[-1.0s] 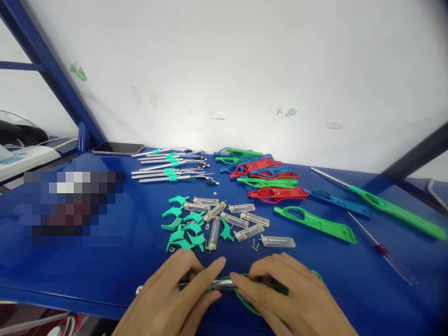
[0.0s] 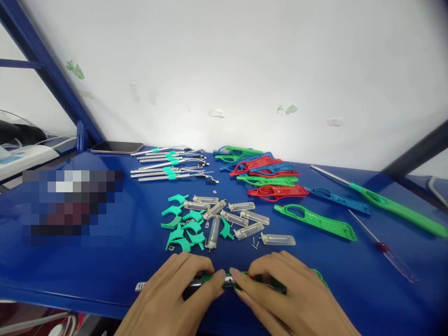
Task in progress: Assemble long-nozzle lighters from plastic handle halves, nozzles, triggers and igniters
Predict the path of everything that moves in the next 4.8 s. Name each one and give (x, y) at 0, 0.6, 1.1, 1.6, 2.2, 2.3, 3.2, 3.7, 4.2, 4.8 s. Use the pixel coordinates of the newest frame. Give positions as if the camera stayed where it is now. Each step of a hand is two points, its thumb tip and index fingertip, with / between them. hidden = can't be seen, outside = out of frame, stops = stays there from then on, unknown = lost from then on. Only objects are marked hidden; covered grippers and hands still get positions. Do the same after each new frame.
left hand: (203, 283)/(224, 275) (196, 284)/(226, 278) (209, 281)/(235, 274) (200, 283)/(229, 272) (206, 281)/(228, 272) (209, 283)/(227, 274) (201, 287)/(226, 281) (209, 280)/(221, 293) (208, 283)/(222, 290) (207, 286)/(229, 280)
right hand: (254, 284)/(234, 278) (250, 281)/(234, 281) (248, 278)/(235, 282) (248, 281)/(235, 283) (248, 279)/(236, 285) (249, 275)/(236, 284) (255, 275)/(233, 281) (241, 288)/(232, 280) (246, 276)/(239, 277) (248, 275)/(238, 277)

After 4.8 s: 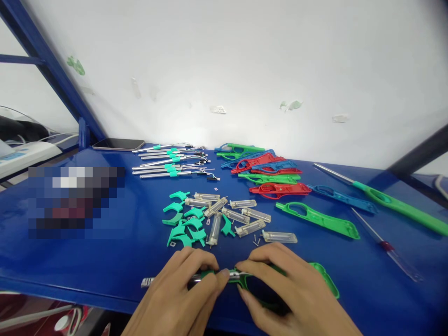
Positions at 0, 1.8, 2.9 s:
green plastic handle half: (270, 281) (277, 282) (282, 283)
left hand: (208, 281)/(229, 276) (210, 282)/(226, 278) (213, 269)/(226, 256)
right hand: (249, 272)/(239, 273) (290, 286)/(285, 285) (290, 289)/(281, 284)

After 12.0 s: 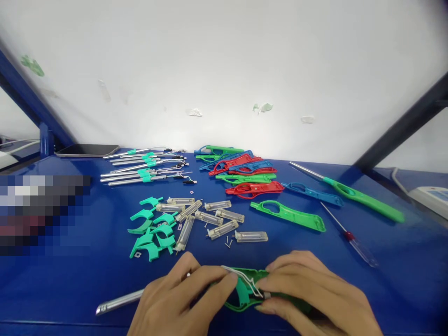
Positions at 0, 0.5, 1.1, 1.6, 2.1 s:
left hand: (213, 295)/(235, 281) (230, 289)/(243, 274) (221, 287)/(239, 280) (219, 292)/(240, 283) (208, 290)/(238, 281)
right hand: (260, 302)/(263, 294) (256, 301)/(254, 296) stops

